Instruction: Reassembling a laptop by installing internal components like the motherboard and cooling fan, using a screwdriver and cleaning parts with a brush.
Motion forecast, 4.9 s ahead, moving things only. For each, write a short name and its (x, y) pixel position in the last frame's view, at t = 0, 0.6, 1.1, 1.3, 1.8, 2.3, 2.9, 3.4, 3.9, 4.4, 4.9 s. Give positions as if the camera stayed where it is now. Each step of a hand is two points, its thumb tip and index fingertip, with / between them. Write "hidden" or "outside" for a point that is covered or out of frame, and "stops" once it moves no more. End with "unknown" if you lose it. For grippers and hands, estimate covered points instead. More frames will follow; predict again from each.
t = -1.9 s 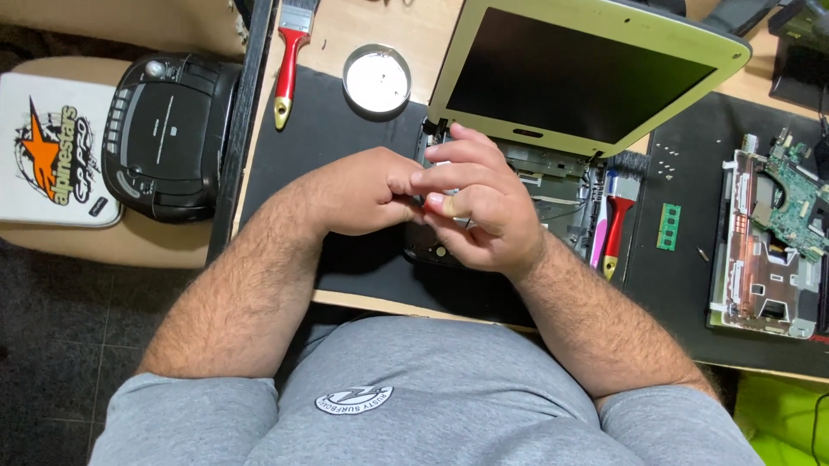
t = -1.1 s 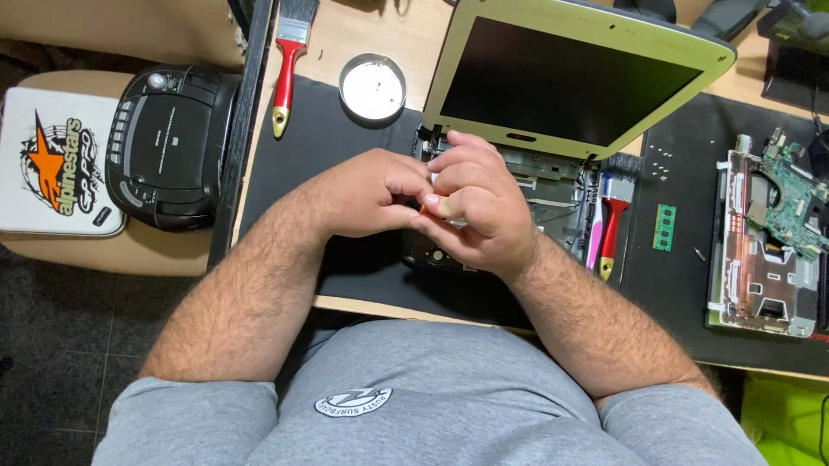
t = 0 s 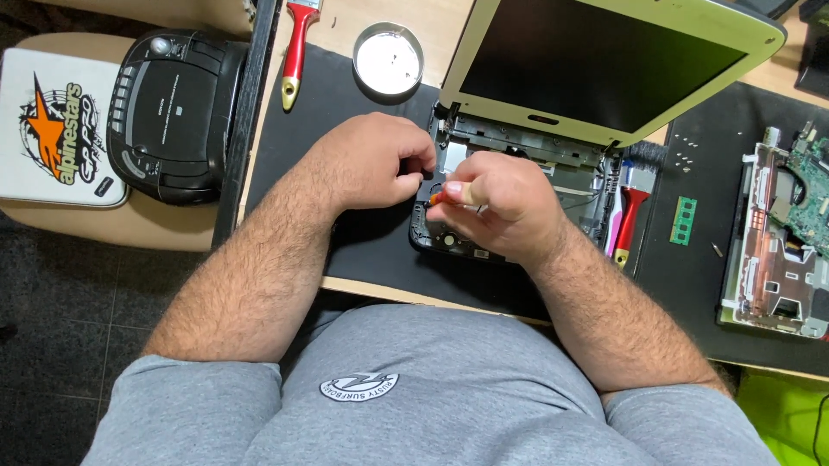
orange-red screwdriver: (447, 195) (436, 202) (481, 211) (610, 221) (661, 267) (657, 257) (666, 266) stops
left hand: (419, 176)/(426, 172) (418, 177)/(426, 171) (425, 179)/(421, 170) (423, 176)/(423, 167) (432, 167)/(432, 162) (458, 209)/(487, 183) (463, 182)/(463, 183) (452, 187)/(450, 185) stops
right hand: (431, 207)/(450, 194) (425, 205)/(439, 205) (461, 218)/(470, 213) (592, 232)/(631, 248) (648, 276)/(662, 303) (636, 270)/(644, 284) (639, 265)/(651, 265) (519, 243)/(528, 212) (515, 238)/(523, 206) (516, 225)/(549, 173) (517, 220)/(556, 179)

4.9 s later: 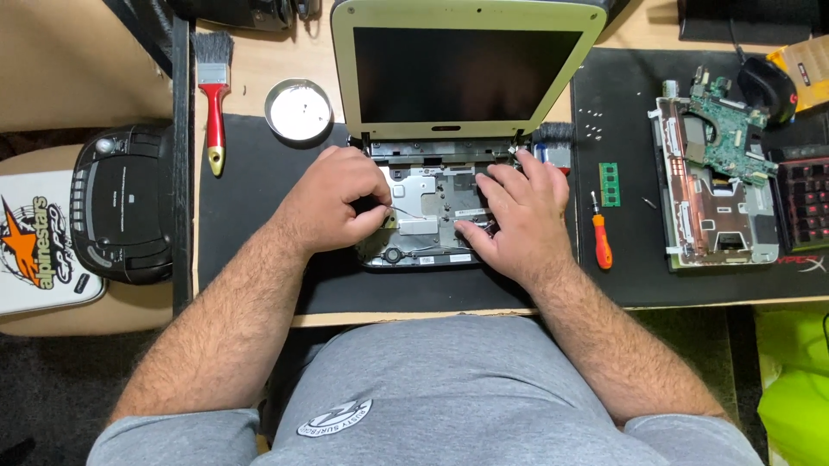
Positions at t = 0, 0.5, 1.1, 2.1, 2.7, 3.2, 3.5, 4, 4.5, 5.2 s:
green laptop motherboard: (732, 131) (732, 131) (732, 131) (732, 131) (734, 131) (731, 125) (735, 123) (735, 142) (473, 210) (449, 202)
left hand: (388, 205)/(383, 205) (390, 206)/(384, 205) (394, 206)/(391, 201) (395, 204)/(394, 200) (404, 194)/(403, 193) (390, 178)/(392, 180) (391, 182)/(392, 185) (401, 191)/(401, 188) (496, 239)/(517, 225) (444, 216)/(435, 238)
right hand: (456, 222)/(479, 177) (455, 224)/(475, 179) (445, 235)/(466, 178) (569, 268)/(586, 242) (736, 179)/(759, 136) (728, 178)/(756, 134) (729, 173)/(760, 127) (719, 207)/(774, 152) (489, 276)/(512, 241) (565, 240)/(558, 221)

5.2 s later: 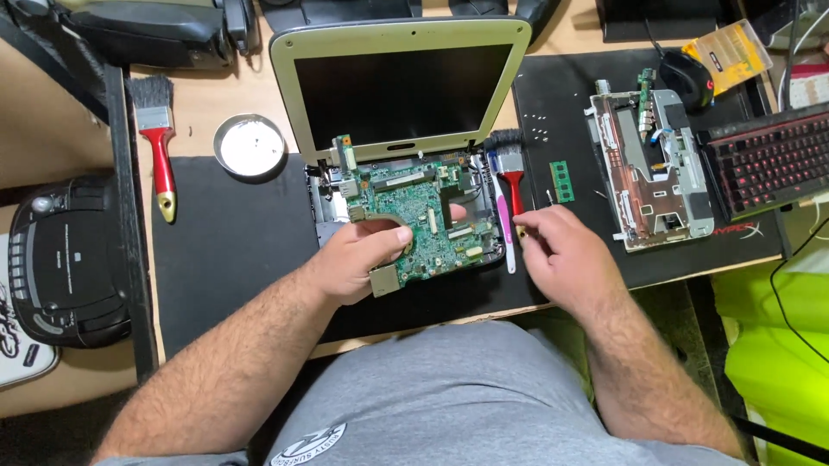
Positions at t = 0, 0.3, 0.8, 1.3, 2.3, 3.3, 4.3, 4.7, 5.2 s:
green laptop motherboard: (412, 217) (415, 215) (391, 195) (366, 194) (349, 184) (347, 190) (361, 203) (361, 196) (361, 183)
pink and white toothbrush: (503, 214) (503, 210) (518, 201) (451, 263) (419, 249) (443, 234) (468, 204) (465, 206) (465, 215)
left hand: (408, 233)/(402, 255) (405, 233)/(387, 252) (411, 219)/(412, 218) (366, 208)/(424, 185) (339, 202)/(374, 208) (340, 190)/(395, 165) (373, 194)/(414, 160) (368, 193)/(415, 158) (338, 202)/(367, 218)
right hand: (526, 240)/(517, 223) (510, 256)/(508, 226) (537, 260)/(531, 193) (472, 283)/(462, 252) (452, 274)/(451, 278) (471, 270)/(467, 275) (493, 237)/(491, 248) (492, 236)/(492, 243) (493, 246)/(489, 258)

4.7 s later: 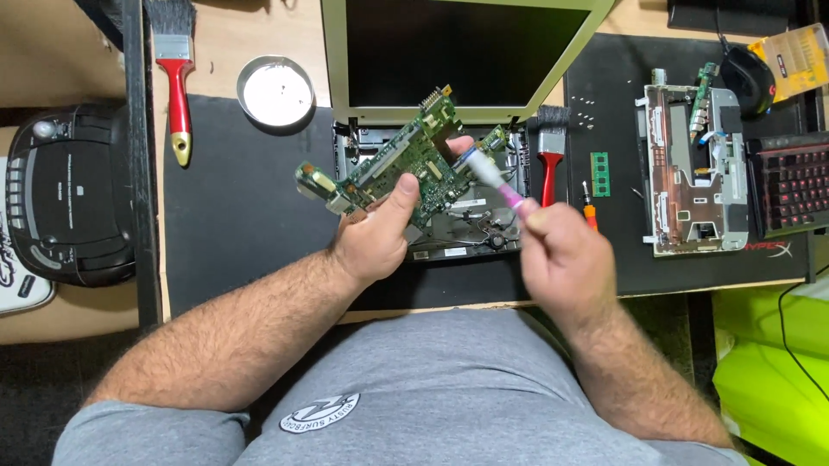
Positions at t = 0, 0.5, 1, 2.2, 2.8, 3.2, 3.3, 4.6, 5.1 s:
green laptop motherboard: (408, 164) (397, 150) (401, 150) (433, 183) stops
pink and white toothbrush: (505, 189) (503, 199) (504, 202) (528, 222) (534, 219) (559, 200) (606, 193) (575, 216) (585, 206)
left hand: (411, 161)/(463, 129) (365, 168)/(394, 189) (365, 157)/(384, 192) (435, 181)/(408, 229) (434, 180)/(441, 221) (431, 186)/(386, 227) (433, 183)/(389, 223) (434, 184)/(435, 200) (436, 189)/(452, 202)
right hand: (524, 223)/(523, 231) (523, 234)/(517, 246) (521, 236)/(520, 248) (573, 224)/(558, 223) (571, 224)/(560, 224) (612, 208)/(593, 198) (634, 198)/(641, 195) (611, 202)/(612, 206) (621, 205)/(622, 196)

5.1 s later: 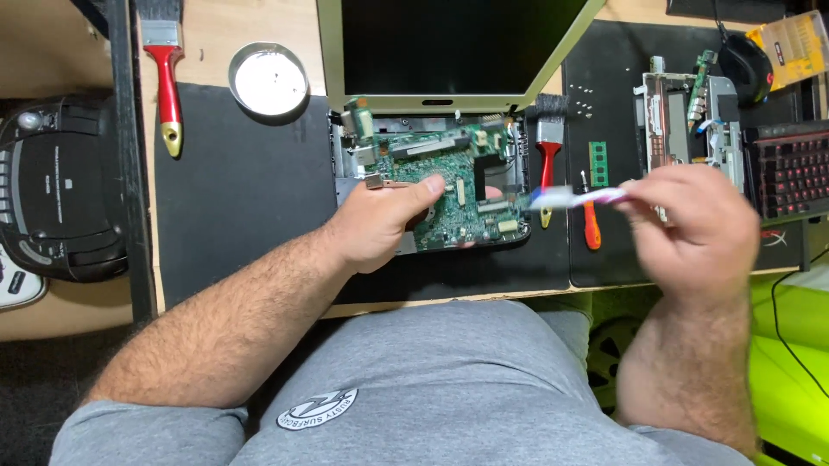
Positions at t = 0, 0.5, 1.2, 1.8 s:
green laptop motherboard: (438, 179) (456, 201) (452, 199) (458, 205)
pink and white toothbrush: (589, 197) (532, 189) (517, 205) (525, 190)
left hand: (439, 181)/(454, 194) (454, 202)/(448, 237) (446, 247)/(420, 235) (452, 245)/(429, 240)
right hand: (626, 196)/(627, 187) (573, 201)/(553, 199) (545, 219)/(546, 199) (550, 207)/(552, 201)

